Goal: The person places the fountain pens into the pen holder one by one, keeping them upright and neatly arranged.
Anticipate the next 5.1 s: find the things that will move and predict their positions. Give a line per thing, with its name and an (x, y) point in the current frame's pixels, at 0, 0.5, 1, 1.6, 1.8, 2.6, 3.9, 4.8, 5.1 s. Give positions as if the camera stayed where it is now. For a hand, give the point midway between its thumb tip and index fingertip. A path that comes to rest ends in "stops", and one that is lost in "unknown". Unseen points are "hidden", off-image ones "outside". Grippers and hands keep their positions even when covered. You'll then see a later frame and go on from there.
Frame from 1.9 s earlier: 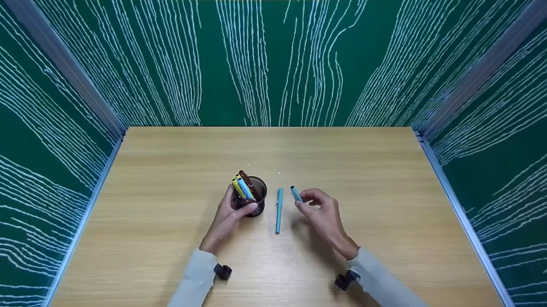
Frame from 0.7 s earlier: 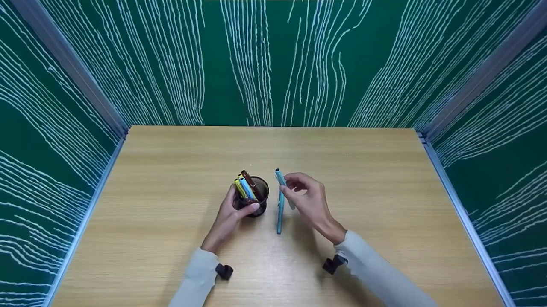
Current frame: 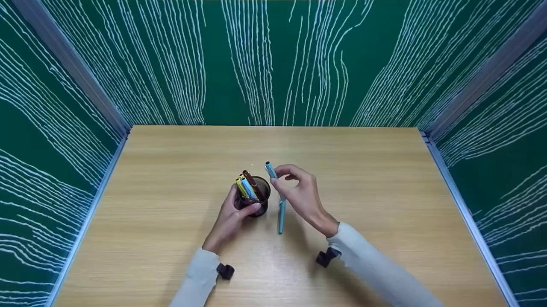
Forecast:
grey-blue fountain pen: (275, 181) (265, 171) (259, 174) (261, 185) (261, 185) (256, 188) stops
right hand: (282, 174) (273, 164) (266, 168) (270, 182) (271, 182) (271, 180) (294, 192) (294, 200) (291, 201)

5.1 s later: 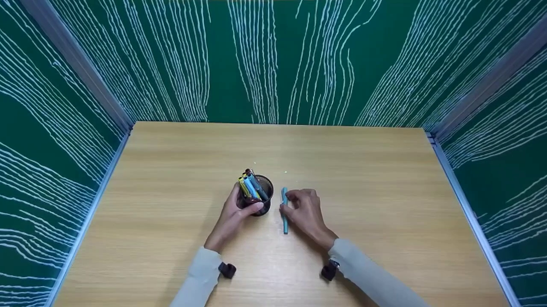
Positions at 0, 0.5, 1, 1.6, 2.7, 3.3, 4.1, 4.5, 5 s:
light blue fountain pen: (285, 211) (286, 210) (291, 205) (298, 203) (315, 190) (315, 188) (312, 182) (310, 178) (301, 176)
right hand: (294, 200) (292, 200) (295, 200) (301, 200) (321, 186) (322, 183) (320, 178) (318, 174) (311, 170)

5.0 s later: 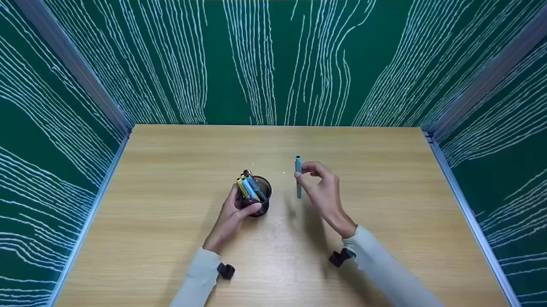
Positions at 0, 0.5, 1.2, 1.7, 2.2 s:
light blue fountain pen: (298, 177) (289, 173) (275, 173) (267, 178) (261, 186)
right hand: (308, 170) (300, 166) (285, 166) (277, 172) (271, 183)

